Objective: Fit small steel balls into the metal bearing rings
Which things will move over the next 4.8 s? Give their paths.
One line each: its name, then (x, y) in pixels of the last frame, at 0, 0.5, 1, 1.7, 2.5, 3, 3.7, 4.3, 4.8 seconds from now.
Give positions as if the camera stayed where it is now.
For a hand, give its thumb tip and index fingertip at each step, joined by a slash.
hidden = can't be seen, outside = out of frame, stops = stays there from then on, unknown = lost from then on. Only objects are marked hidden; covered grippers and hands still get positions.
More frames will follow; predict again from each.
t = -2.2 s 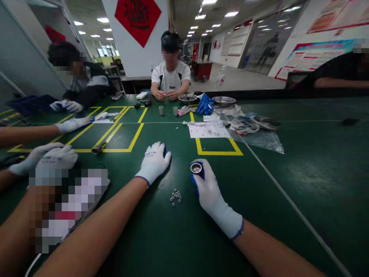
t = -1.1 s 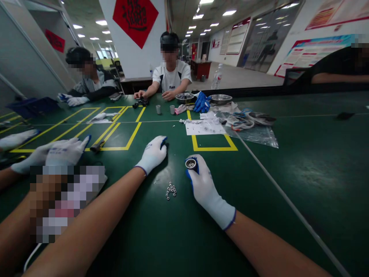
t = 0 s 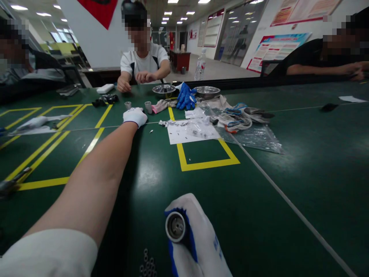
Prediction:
cylindrical metal bearing housing: (176, 226) (174, 212) (174, 210) (175, 208) (166, 216) (165, 213) (166, 219) (161, 241) (162, 232)
left hand: (146, 118)/(143, 112) (143, 127)/(140, 124) (137, 143)/(139, 139) (144, 248)/(155, 238) (143, 240)/(151, 212) (142, 249)/(161, 244) (142, 241)/(150, 221) (152, 257)/(152, 250) (152, 242)/(151, 253)
right hand: (173, 241)/(171, 205) (173, 226)/(163, 212) (174, 220)/(167, 207) (175, 217)/(169, 210) (162, 224)/(153, 212) (162, 225)/(156, 211) (162, 229)/(152, 218) (145, 250)/(137, 239) (155, 237)/(137, 226)

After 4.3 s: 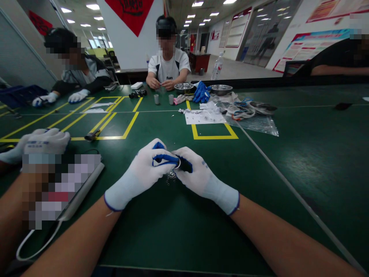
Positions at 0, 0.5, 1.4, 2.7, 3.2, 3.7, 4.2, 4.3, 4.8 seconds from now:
cylindrical metal bearing housing: (180, 163) (180, 164) (179, 163) (180, 152) (179, 154) (179, 156) (177, 160) (179, 160) (182, 158)
left hand: (176, 165)/(175, 165) (176, 162)/(174, 169) (175, 163)/(171, 159) (168, 174)/(174, 171) (167, 158)/(171, 153) (172, 158)/(173, 151) (171, 158)/(172, 151) (173, 159)/(172, 156) (177, 155)/(172, 162)
right hand: (171, 166)/(167, 160) (176, 167)/(167, 158) (176, 167)/(166, 157) (178, 159)/(172, 144) (176, 160)/(170, 145) (175, 162)/(170, 150) (172, 166)/(168, 155) (172, 167)/(169, 155) (176, 164)/(171, 151)

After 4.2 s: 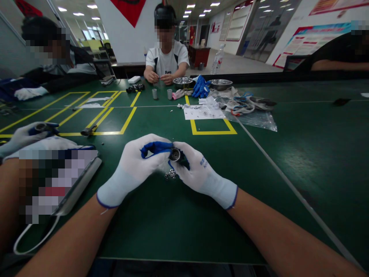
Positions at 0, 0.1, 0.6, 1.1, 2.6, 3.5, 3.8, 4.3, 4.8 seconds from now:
cylindrical metal bearing housing: (175, 155) (177, 155) (180, 153) (180, 153) (192, 153) (185, 158) (185, 160) (187, 157) (187, 156)
left hand: (169, 153)/(170, 146) (171, 154)/(170, 151) (176, 150)/(170, 157) (176, 153)/(178, 155) (188, 170)/(194, 155) (182, 169)/(185, 160) (181, 170)/(183, 163) (185, 170)/(185, 156) (184, 169)/(186, 159)
right hand: (170, 161)/(166, 150) (171, 162)/(167, 150) (175, 159)/(169, 146) (174, 158)/(169, 146) (186, 149)/(185, 150) (177, 158)/(174, 156) (175, 161)/(174, 158) (177, 157)/(176, 154) (178, 158)/(178, 155)

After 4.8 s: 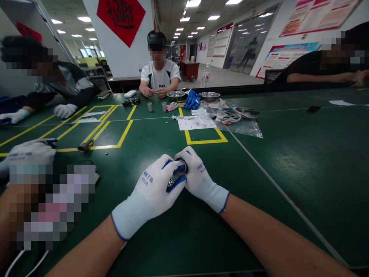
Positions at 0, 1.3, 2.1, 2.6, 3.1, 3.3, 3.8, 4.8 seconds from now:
cylindrical metal bearing housing: (183, 166) (182, 166) (182, 166) (183, 171) (180, 171) (178, 172) (177, 175) (178, 178)
left hand: (181, 179)/(182, 169) (181, 178)/(179, 168) (171, 168)/(174, 159) (179, 174)/(180, 172) (178, 173)/(176, 172) (178, 173)/(173, 163) (180, 178)/(179, 167) (182, 179)/(182, 167)
right hand: (175, 168)/(175, 165) (173, 170)/(174, 167) (171, 167)/(174, 166) (170, 174)/(170, 169) (168, 176)/(168, 169) (170, 176)/(167, 162) (169, 181)/(166, 145) (173, 183)/(162, 153)

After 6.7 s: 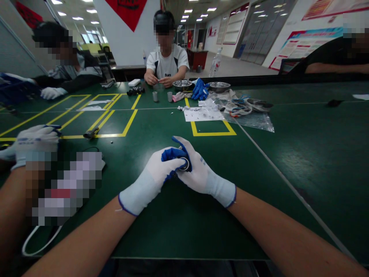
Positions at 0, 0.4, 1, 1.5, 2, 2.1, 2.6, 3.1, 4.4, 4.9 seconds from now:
left hand: (187, 161)/(187, 154) (188, 159)/(186, 149) (189, 165)/(189, 154) (190, 166)/(188, 156) (188, 168)/(188, 157) (188, 168)/(188, 157) (188, 166)/(189, 155) (188, 167)/(188, 157) (189, 163)/(189, 153) (181, 158)/(185, 153)
right hand: (176, 170)/(171, 138) (175, 165)/(176, 133) (176, 168)/(173, 137) (175, 170)/(172, 139) (176, 172)/(169, 141) (177, 172)/(170, 141) (175, 172)/(170, 140) (176, 172)/(169, 141) (173, 167)/(171, 138) (176, 161)/(177, 135)

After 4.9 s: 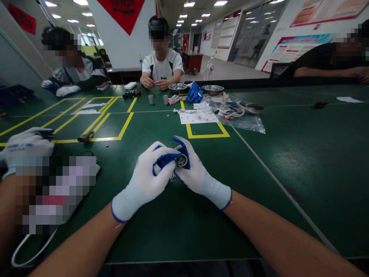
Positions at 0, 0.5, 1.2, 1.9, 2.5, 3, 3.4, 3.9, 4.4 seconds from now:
left hand: (175, 161)/(180, 156) (179, 168)/(183, 163) (179, 167)/(184, 161) (177, 169)/(181, 168) (176, 168)/(177, 165) (169, 155)/(168, 150) (169, 158)/(172, 152) (171, 156)/(174, 143) (171, 157)/(173, 151)
right hand: (171, 164)/(172, 138) (173, 161)/(173, 137) (173, 161)/(171, 137) (171, 167)/(167, 141) (172, 169)/(166, 142) (174, 157)/(175, 155) (170, 156)/(172, 161) (171, 153)/(176, 158) (170, 153)/(175, 160)

